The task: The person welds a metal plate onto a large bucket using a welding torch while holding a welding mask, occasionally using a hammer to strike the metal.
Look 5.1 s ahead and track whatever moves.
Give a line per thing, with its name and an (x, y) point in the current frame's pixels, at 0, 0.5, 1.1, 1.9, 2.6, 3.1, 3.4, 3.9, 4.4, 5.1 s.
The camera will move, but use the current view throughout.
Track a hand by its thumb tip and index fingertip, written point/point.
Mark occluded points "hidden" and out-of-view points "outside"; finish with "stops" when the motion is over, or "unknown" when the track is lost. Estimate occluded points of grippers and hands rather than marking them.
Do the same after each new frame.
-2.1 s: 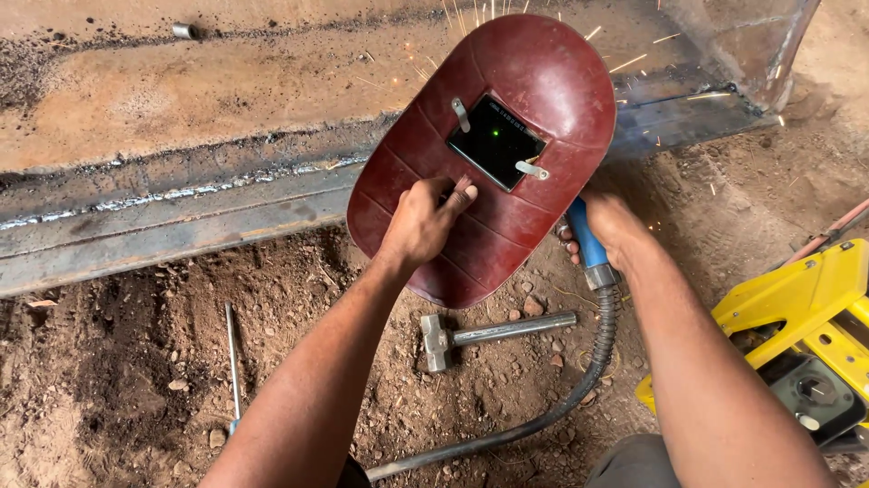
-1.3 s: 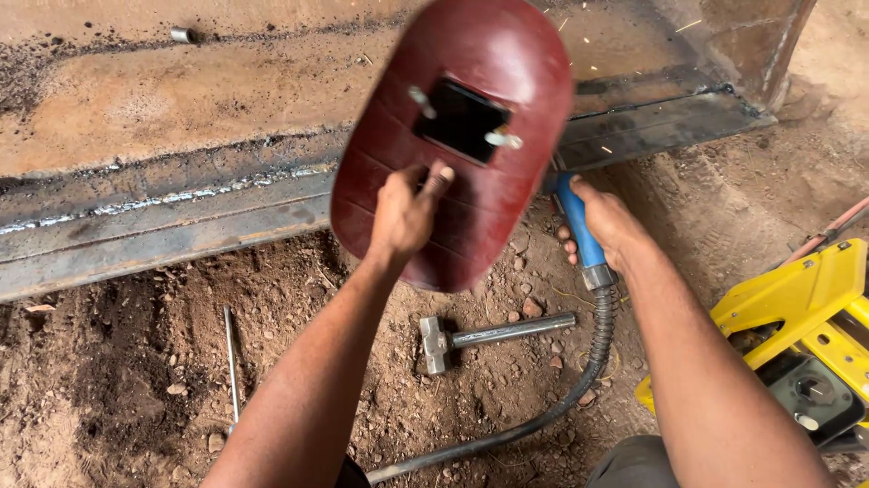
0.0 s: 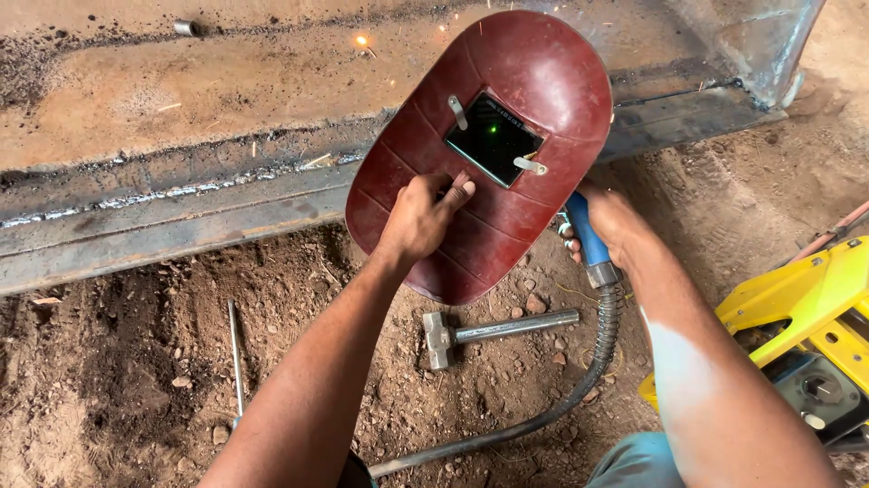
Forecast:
red handheld welding mask: (479, 155) (480, 154) (475, 153) (392, 131) (477, 155) (460, 146) (344, 123) (320, 119) (403, 132) (481, 160)
blue-handled welding torch: (582, 222) (583, 223) (580, 221) (574, 213) (580, 222) (571, 216) (650, 167) (596, 208) (580, 208) (588, 227)
left hand: (474, 183)/(456, 199) (472, 183)/(455, 198) (469, 180)/(454, 192) (395, 148)/(402, 168) (471, 182)/(454, 200) (455, 172)/(443, 184) (363, 140)/(375, 162) (334, 134)/(347, 161) (404, 151)/(405, 173) (471, 190)/(453, 189)
right hand: (574, 179)/(558, 205) (571, 182)/(560, 208) (572, 179)/(558, 208) (573, 175)/(549, 209) (571, 178)/(558, 203) (569, 178)/(551, 205) (635, 150)/(637, 141) (594, 173)/(573, 180) (571, 175)/(559, 187) (581, 193)/(566, 190)

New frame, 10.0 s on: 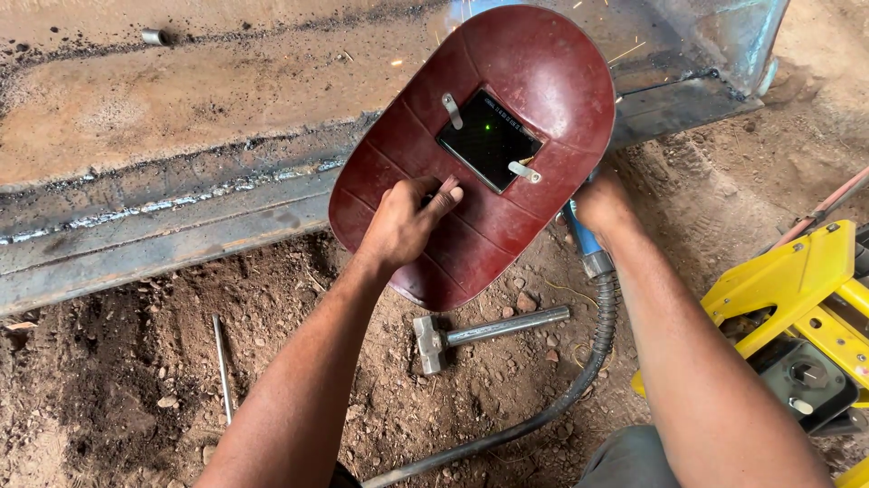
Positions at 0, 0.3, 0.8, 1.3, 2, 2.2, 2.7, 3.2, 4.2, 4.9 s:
red handheld welding mask: (472, 156) (473, 153) (344, 123) (372, 123) (336, 127) (413, 135) (473, 154) stops
blue-handled welding torch: (578, 228) (578, 228) (575, 198) (570, 201) (571, 202) (572, 202) (580, 219) stops
left hand: (460, 190)/(445, 190) (461, 188)/(446, 189) (358, 145)/(372, 165) (378, 145)/(385, 161) (349, 145)/(363, 167) (411, 158)/(413, 178) (465, 187)/(450, 191) stops

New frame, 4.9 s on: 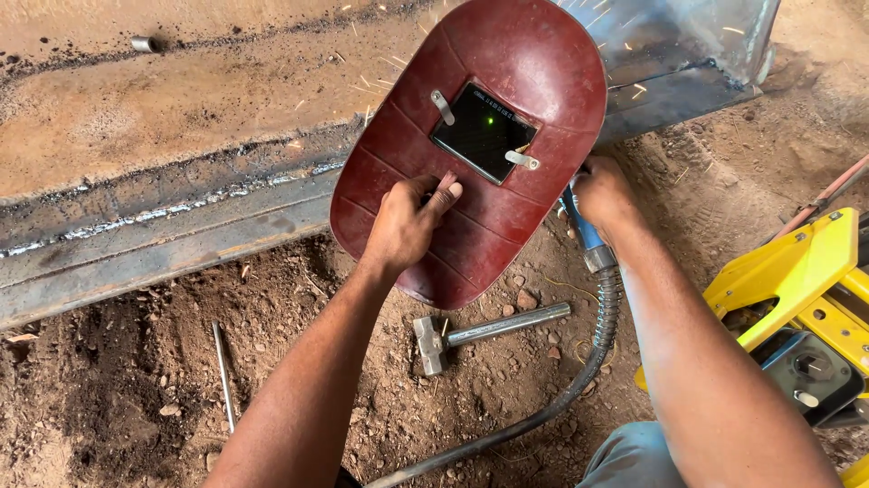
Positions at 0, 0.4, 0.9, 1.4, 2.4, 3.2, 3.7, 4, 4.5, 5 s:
red handheld welding mask: (470, 150) (467, 150) (407, 134) (274, 126) (381, 129) (475, 154) (459, 146) (334, 124) (386, 128) (463, 158)
blue-handled welding torch: (577, 214) (575, 214) (576, 197) (577, 195) (572, 198) (582, 219) (576, 208) (574, 195) (572, 196) (577, 212)
left hand: (461, 185)/(447, 195) (460, 185)/(446, 193) (408, 162)/(405, 175) (295, 147)/(312, 172) (379, 156)/(385, 173) (465, 189)/(453, 189) (449, 177)/(439, 183) (351, 142)/(365, 167) (389, 152)/(393, 168) (455, 190)/(439, 188)
right hand: (577, 181)/(560, 172) (576, 180)/(560, 165) (569, 161)/(559, 171) (572, 159)/(560, 171) (564, 162)/(555, 177) (570, 173)/(563, 174) (570, 166)/(563, 176) (569, 159)/(559, 174) (566, 160)/(557, 177) (570, 173)/(559, 176)

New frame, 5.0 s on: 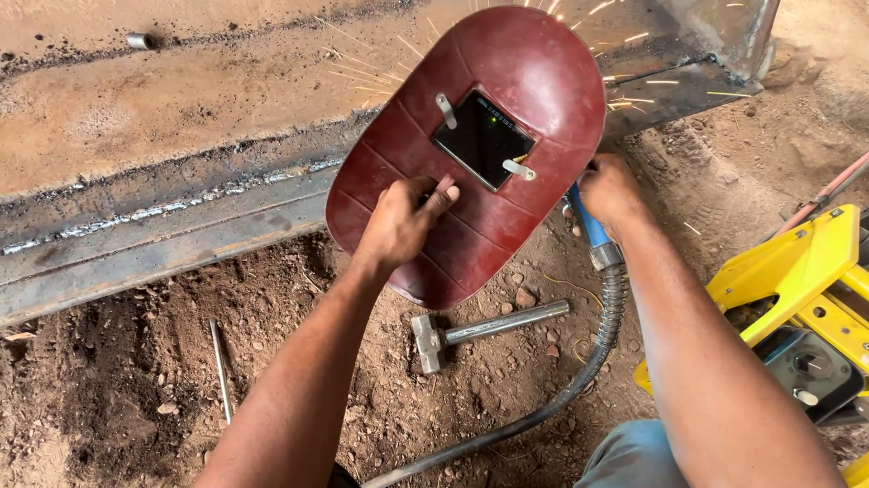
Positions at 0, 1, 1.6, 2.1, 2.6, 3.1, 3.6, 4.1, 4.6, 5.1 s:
red handheld welding mask: (467, 156) (461, 151) (460, 151) (358, 122) (366, 125) (461, 151) (457, 148) (454, 147) (452, 144) (387, 127)
blue-handled welding torch: (582, 210) (579, 209) (575, 209) (571, 194) (569, 194) (577, 206) (573, 203) (570, 204) (567, 202) (566, 191)
left hand: (459, 188)/(442, 186) (453, 183)/(440, 190) (452, 184)/(438, 191) (371, 142)/(377, 159) (371, 145)/(378, 161) (454, 182)/(438, 186) (449, 180)/(434, 190) (448, 178)/(435, 187) (446, 177)/(433, 188) (389, 158)/(391, 172)
right hand: (575, 171)/(564, 173) (576, 178)/(557, 169) (564, 172)/(552, 178) (564, 156)/(552, 170) (560, 158)/(550, 171) (563, 167)/(556, 174) (558, 167)/(550, 174) (555, 169)/(546, 173) (555, 172)/(543, 169) (556, 154)/(542, 164)

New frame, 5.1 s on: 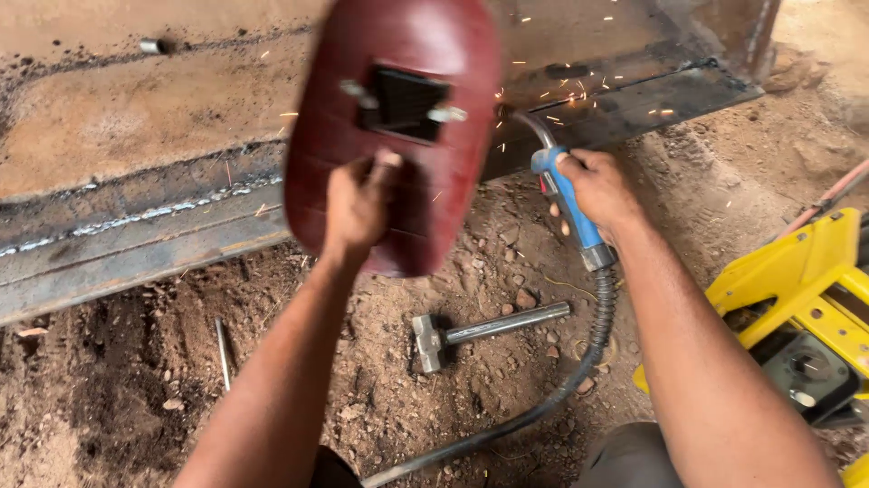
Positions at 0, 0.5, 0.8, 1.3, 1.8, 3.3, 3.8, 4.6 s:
red handheld welding mask: (391, 127) (231, 103) (255, 39) (338, 45) (354, 60) (391, 71) (398, 73) (403, 72)
blue-handled welding torch: (566, 194) (626, 183) (672, 180) outside (665, 167) (607, 190) (618, 183) (592, 173)
left hand: (392, 157)/(394, 172) (238, 105)/(255, 134) (268, 45)/(272, 77) (346, 64)/(353, 88) (366, 80)/(373, 103) (401, 85)/(406, 113) (402, 80)/(410, 106) (412, 75)/(416, 104)
right hand: (557, 157)/(544, 167) (628, 153)/(620, 156) (682, 156)/(671, 160) outside (656, 134)/(649, 137) (603, 159)/(593, 165) (593, 168)/(596, 168) (574, 160)/(577, 161)

